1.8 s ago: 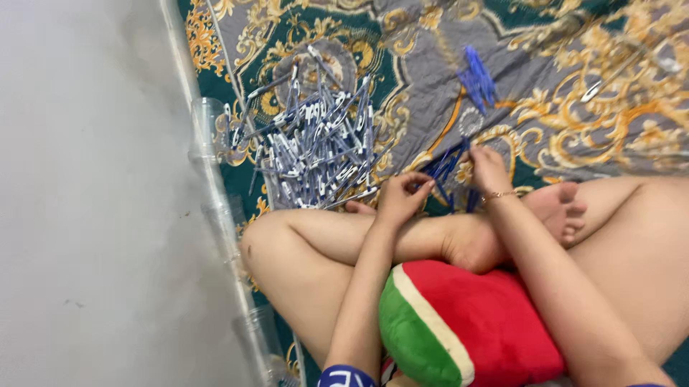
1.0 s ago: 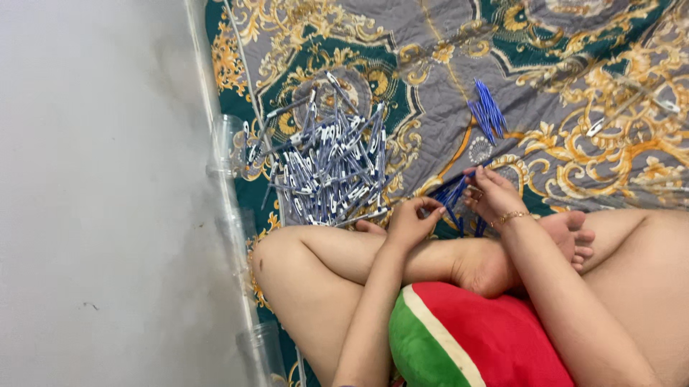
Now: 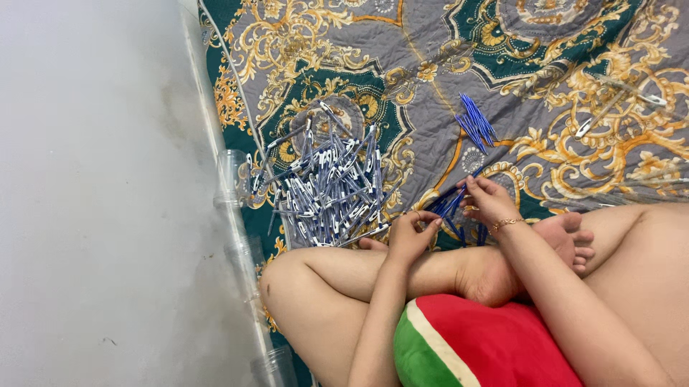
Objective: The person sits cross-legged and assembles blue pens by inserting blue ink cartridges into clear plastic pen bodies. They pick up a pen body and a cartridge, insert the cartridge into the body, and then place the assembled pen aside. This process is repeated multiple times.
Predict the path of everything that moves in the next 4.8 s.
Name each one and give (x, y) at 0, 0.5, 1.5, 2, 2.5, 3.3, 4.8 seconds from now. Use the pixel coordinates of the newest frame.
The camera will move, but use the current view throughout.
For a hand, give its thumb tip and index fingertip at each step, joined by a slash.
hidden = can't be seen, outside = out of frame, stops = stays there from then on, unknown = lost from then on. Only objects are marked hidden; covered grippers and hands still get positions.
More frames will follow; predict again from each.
dark blue ink cartridge: (463, 189) (459, 191) (419, 197) (406, 197) (384, 196) (377, 206) (394, 200)
clear pen body with white clip: (598, 117) (598, 117) (598, 117) (580, 110) (573, 135) (431, 213) (427, 214)
left hand: (439, 222)/(438, 218) (437, 219)/(436, 216) (429, 215)/(429, 213) (422, 211)/(425, 209) (410, 201)/(408, 196) (402, 206)/(401, 203) (424, 208)/(420, 205)
right hand: (467, 175)/(459, 184) (466, 178)/(458, 187) (512, 145)/(509, 137) (575, 148)/(579, 139) (557, 134)/(564, 134) (441, 215)/(425, 207) (432, 215)/(414, 204)

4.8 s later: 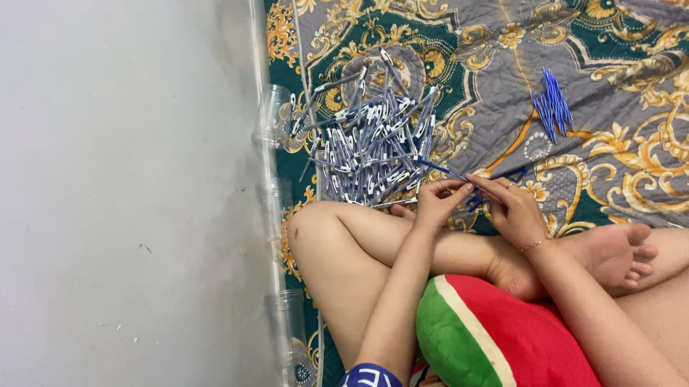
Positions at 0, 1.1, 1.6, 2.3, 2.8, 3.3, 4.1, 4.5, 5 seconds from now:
dark blue ink cartridge: (442, 170) (444, 177) (461, 184) hidden hidden hidden hidden hidden hidden
clear pen body with white clip: (484, 190) (480, 193) (485, 192) (482, 194) (478, 189) (409, 160) hidden hidden hidden
left hand: (474, 184)/(469, 180) (428, 171)/(426, 170) (454, 178)/(452, 177) (465, 188)/(461, 189) (466, 187)/(462, 193) (422, 175)/(413, 170) (474, 210)/(467, 200) (482, 206)/(474, 202) (477, 209)/(469, 204)
right hand: (484, 193)/(468, 177) (482, 199)/(468, 184) (481, 198)/(474, 182) (481, 198)/(474, 185) (480, 198)/(473, 184) (514, 183)/(517, 165) (497, 191)/(495, 174) (537, 140)/(550, 127) (557, 137)/(567, 135)

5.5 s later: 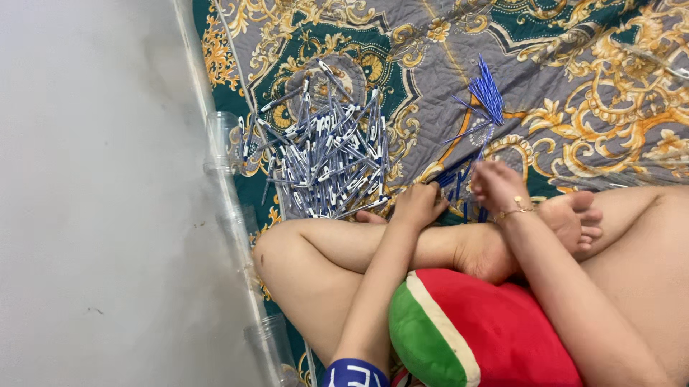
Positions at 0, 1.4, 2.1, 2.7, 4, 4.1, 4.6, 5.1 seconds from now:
thin blue ink refill: (481, 154) (446, 187) (442, 187) (447, 186) (436, 178) (430, 168) (426, 174) (438, 176)
dark blue cartridge tube: hidden hidden hidden hidden hidden hidden (444, 185) (458, 148)
left hand: (445, 200)/(435, 197) (437, 196)/(436, 190) (438, 197)/(438, 191) (436, 196)/(435, 191) (434, 193)/(433, 186) (429, 187)/(428, 181) (428, 185)/(428, 179) (436, 195)/(436, 189)
right hand: (474, 160)/(475, 160) (448, 181)/(450, 179) (444, 181)/(448, 179) (449, 178)/(454, 177) (431, 197)/(435, 182) (434, 184)/(436, 162) (450, 191)/(447, 182) (457, 158)/(460, 156)

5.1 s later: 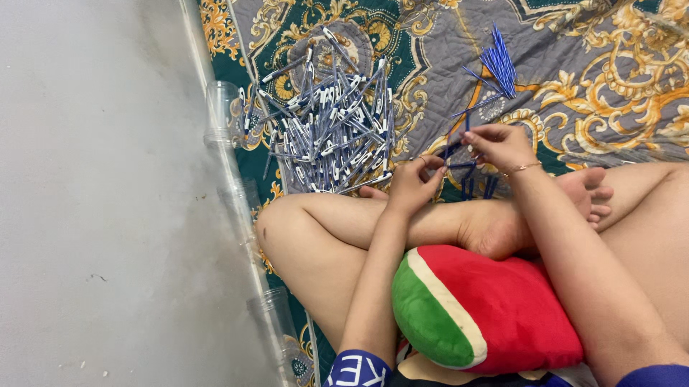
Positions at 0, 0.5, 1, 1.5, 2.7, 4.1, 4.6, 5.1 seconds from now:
dark blue cartridge tube: (467, 123) (483, 116) (483, 116) (487, 120) (469, 132) (416, 121) (373, 130) (369, 124)
left hand: (443, 170)/(443, 164) (443, 173)/(446, 169) (444, 170)/(448, 165) (444, 170)/(447, 164) (444, 168)/(446, 163) (426, 148)/(424, 145) (406, 146)/(403, 147) (400, 145)/(396, 146)
right hand: (465, 133)/(469, 131) (477, 117)/(473, 117) (476, 118)/(472, 116) (482, 120)/(475, 119) (467, 133)/(462, 128) unknown

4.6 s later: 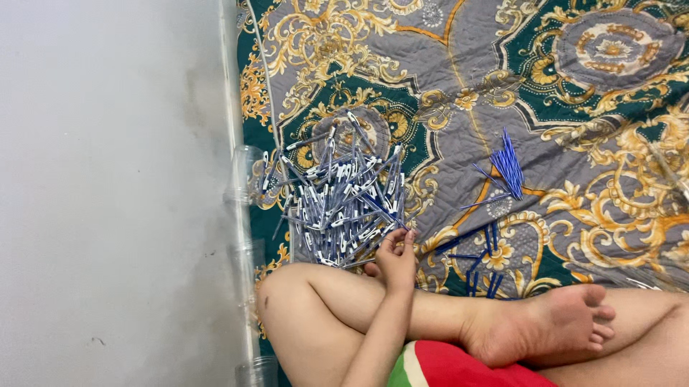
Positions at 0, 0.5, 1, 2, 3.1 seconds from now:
dark blue cartridge tube: (380, 211) (377, 205) (388, 210) (402, 223) (414, 229)
bunch of clear pen bodies: hidden (675, 184) (619, 174) (557, 217) (557, 217)
left hand: (410, 231)/(407, 230) (404, 229)/(401, 229) (411, 232)/(409, 229) (428, 245)/(427, 239) (431, 244)/(432, 241)

